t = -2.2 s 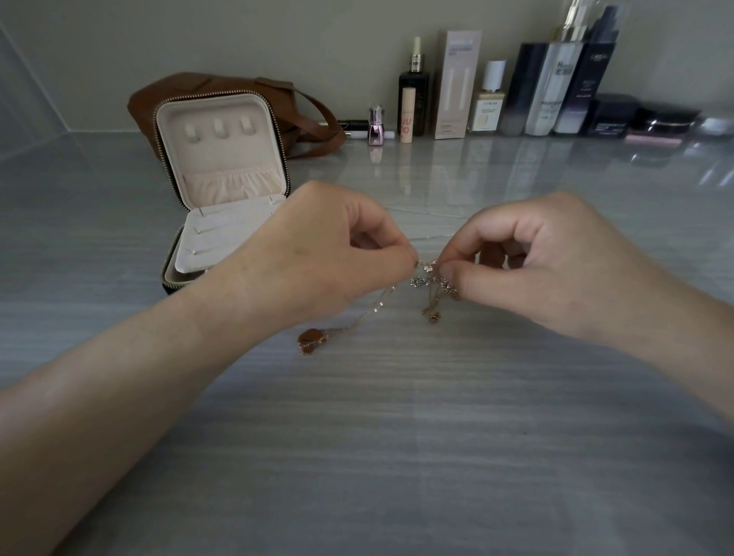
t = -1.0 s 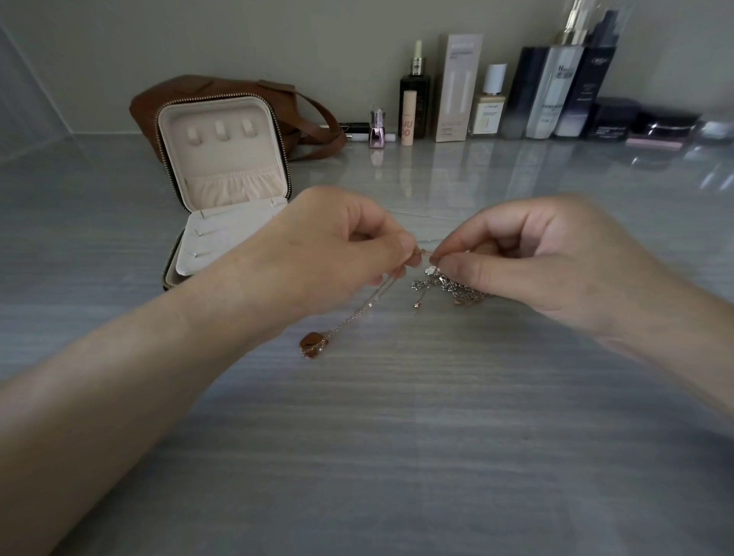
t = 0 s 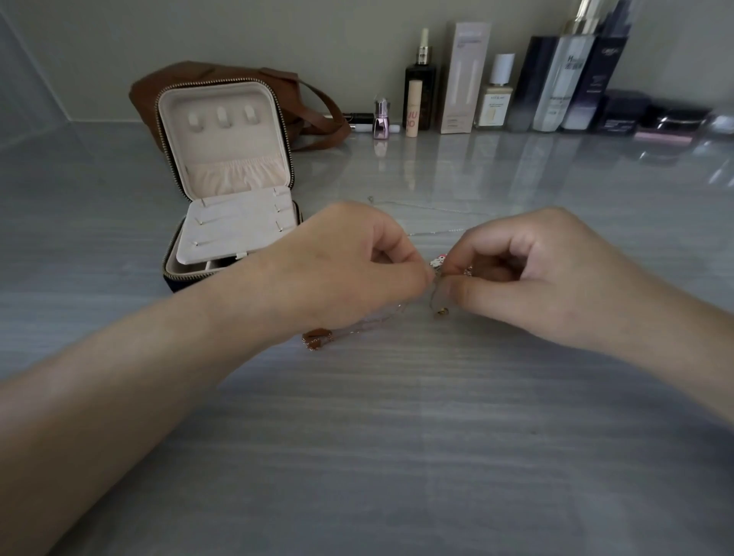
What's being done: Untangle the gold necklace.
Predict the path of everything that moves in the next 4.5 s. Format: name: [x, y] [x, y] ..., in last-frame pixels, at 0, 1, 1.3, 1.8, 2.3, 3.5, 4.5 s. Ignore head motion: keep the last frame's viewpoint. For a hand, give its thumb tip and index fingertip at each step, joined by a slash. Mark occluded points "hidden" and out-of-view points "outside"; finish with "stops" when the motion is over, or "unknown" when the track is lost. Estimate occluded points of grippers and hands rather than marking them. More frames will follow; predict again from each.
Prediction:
thin gold necklace with amber pendant: [431, 289] [415, 298] [435, 295] [436, 293] [428, 291] [446, 290] [441, 285]
silver chain with pink charm: [450, 269] [442, 272] [444, 266] [444, 266] [442, 263] [470, 279] [485, 270]
left hand: [441, 267]/[429, 284] [439, 268]/[431, 281] [442, 284]/[442, 287] [431, 283]/[433, 288] [432, 276]/[433, 280] [453, 283]/[455, 286] [449, 267]/[445, 280]
right hand: [438, 295]/[438, 304] [442, 301]/[430, 298] [443, 290]/[426, 291] [437, 290]/[418, 297] [443, 280]/[422, 287] [450, 251]/[447, 256] [454, 258]/[450, 270]

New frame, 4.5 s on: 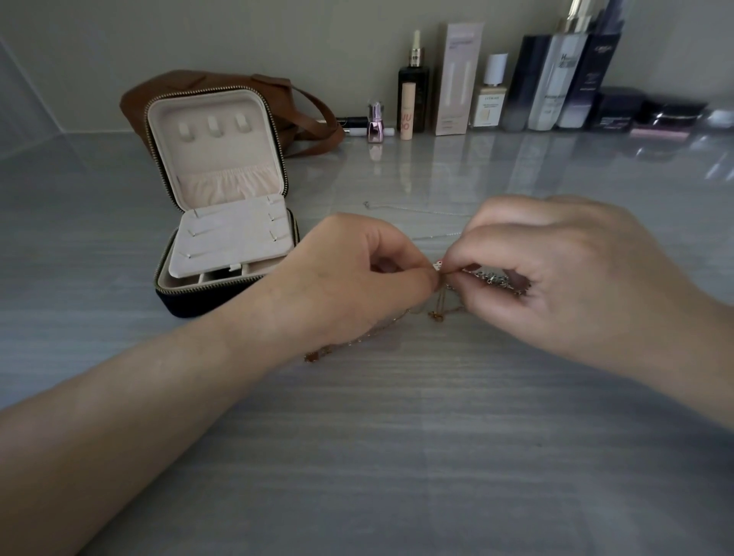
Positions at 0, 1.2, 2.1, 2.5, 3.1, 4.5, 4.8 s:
silver chain with pink charm: [484, 276] [462, 292] [457, 288] [470, 281] [454, 285] [454, 279] [454, 277]
left hand: [447, 274]/[444, 287] [445, 269]/[450, 278] [443, 268]/[439, 278] [442, 269]/[442, 281] [441, 275]/[446, 269] [446, 253]/[447, 262] [446, 250]/[448, 265]
right hand: [452, 265]/[449, 276] [449, 256]/[444, 260] [446, 255]/[440, 259] [447, 251]/[448, 258] [449, 262]/[441, 267] stops

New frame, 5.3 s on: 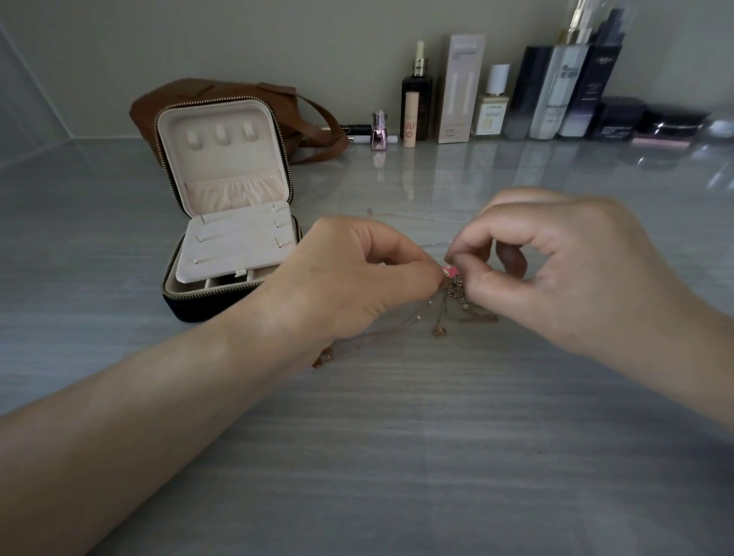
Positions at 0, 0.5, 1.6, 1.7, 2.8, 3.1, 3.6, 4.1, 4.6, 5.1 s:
thin gold necklace with amber pendant: [440, 298] [430, 295] [424, 287] [426, 287] [444, 292] [447, 292] [448, 291] [452, 303] [442, 299] [444, 298]
silver chain with pink charm: [460, 291] [452, 290] [448, 287] [450, 287] [479, 292] [483, 293] [481, 293] [472, 293] stops
left hand: [454, 270]/[456, 271] [444, 261]/[448, 270] [436, 257]/[445, 265] [436, 255]/[447, 262] [433, 259]/[446, 265] [460, 268]/[466, 271] [449, 283]/[452, 285] [456, 291]/[460, 287] [456, 268]/[461, 272] [464, 273]/[465, 278]
right hand: [451, 260]/[441, 273] [440, 285]/[452, 287] [452, 294]/[444, 293] [449, 282]/[438, 285] [443, 258]/[431, 243] [443, 257]/[435, 246] [442, 270]/[448, 258] [466, 275]/[481, 272] [462, 278]/[446, 275] [461, 280]/[441, 275]

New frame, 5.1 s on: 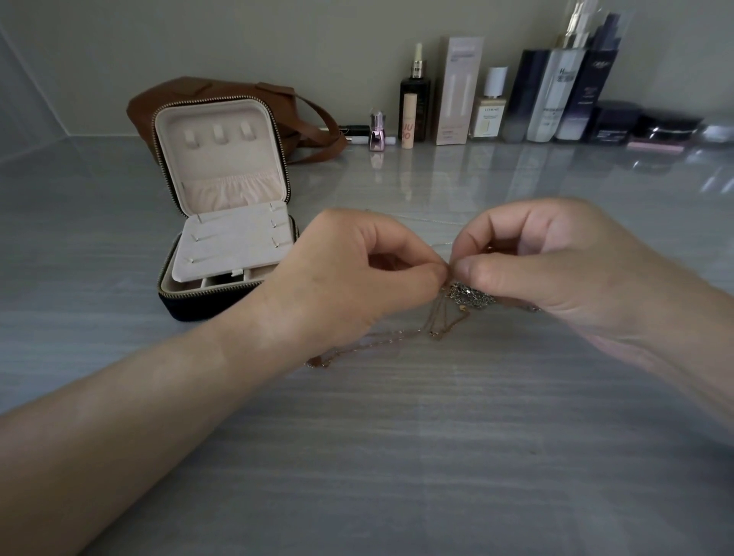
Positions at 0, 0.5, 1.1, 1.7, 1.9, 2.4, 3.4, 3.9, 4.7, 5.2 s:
thin gold necklace with amber pendant: [440, 299] [444, 295] [441, 301] [414, 289] [416, 282] [427, 289] [413, 262] [420, 266] [431, 263] [424, 257]
silver chain with pink charm: [469, 296] [468, 294] [463, 296] [444, 293] [453, 293] [459, 292] stops
left hand: [460, 274]/[461, 279] [446, 272]/[448, 274] [445, 286]/[442, 296] [445, 276]/[432, 269] [436, 272]/[425, 267] [430, 282]/[428, 280] [411, 253]/[400, 241] [418, 265]/[417, 267] [436, 286]/[444, 283] [416, 281]/[415, 251]
right hand: [457, 281]/[437, 276] [471, 283]/[482, 276] [469, 286]/[484, 273] [457, 303]/[427, 288] [461, 293]/[440, 287] [457, 257]/[473, 257] [479, 240]/[479, 239] [482, 243]/[476, 246] [474, 250]/[477, 252] [480, 241]/[479, 245]

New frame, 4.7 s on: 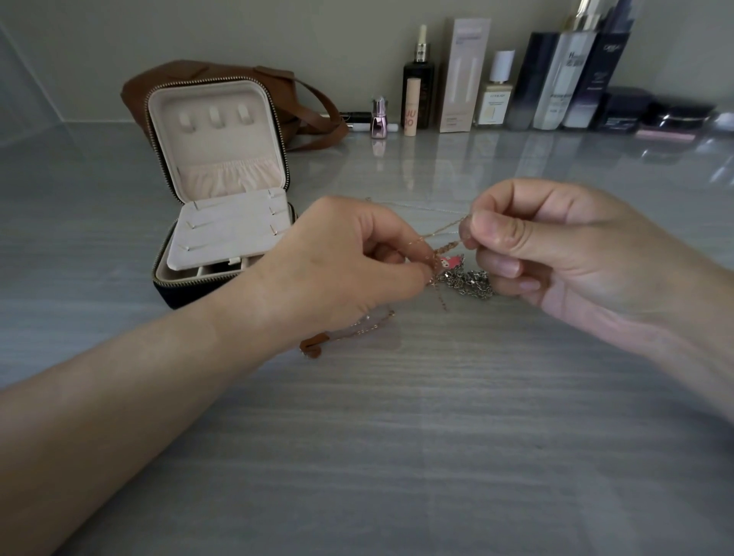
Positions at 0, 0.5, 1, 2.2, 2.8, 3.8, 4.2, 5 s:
thin gold necklace with amber pendant: [436, 251] [428, 244] [442, 220] [442, 230] [450, 232] [449, 224] [457, 213] [457, 201]
left hand: [440, 276]/[448, 272] [420, 270]/[419, 238] [431, 248]/[451, 244] [467, 250]/[464, 233] [446, 270]/[443, 246] [441, 225]/[421, 195] [433, 242]/[457, 241] [445, 240]/[439, 240]
right hand: [482, 237]/[484, 239] [488, 227]/[486, 232] [498, 204]/[501, 213] [480, 213]/[486, 224] [474, 208]/[492, 215] [490, 189]/[498, 201] [483, 181]/[507, 193] [501, 167]/[507, 177]

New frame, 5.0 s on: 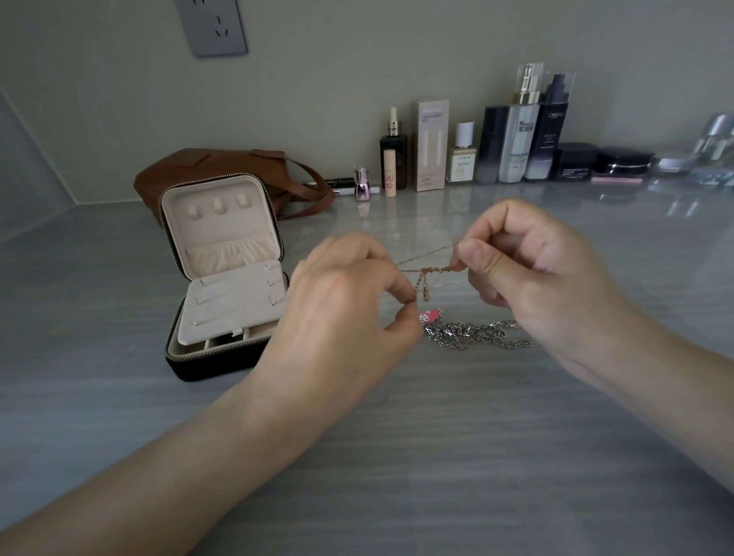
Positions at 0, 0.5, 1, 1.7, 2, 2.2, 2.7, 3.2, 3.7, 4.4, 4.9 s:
thin gold necklace with amber pendant: [423, 272] [415, 267] [411, 286] [415, 291] [422, 287] [419, 291] [417, 293] [423, 287] [418, 298] [422, 281] [421, 283]
left hand: [419, 303]/[413, 302] [394, 266]/[403, 262] [398, 258]/[402, 262] [436, 311]/[414, 291] [417, 289]/[422, 288] [400, 288]/[414, 292] [391, 300]/[413, 284] [420, 280]/[418, 287] [400, 291]/[414, 269] [447, 313]/[418, 297] [422, 298]/[412, 306]
right hand: [454, 245]/[458, 255] [433, 255]/[453, 265] [427, 272]/[443, 279] [433, 263]/[451, 272] [435, 263]/[453, 272] [432, 263]/[450, 273] [432, 265]/[450, 274] [432, 264]/[450, 274] [428, 270]/[447, 277] [438, 253]/[454, 263] [438, 253]/[456, 264]

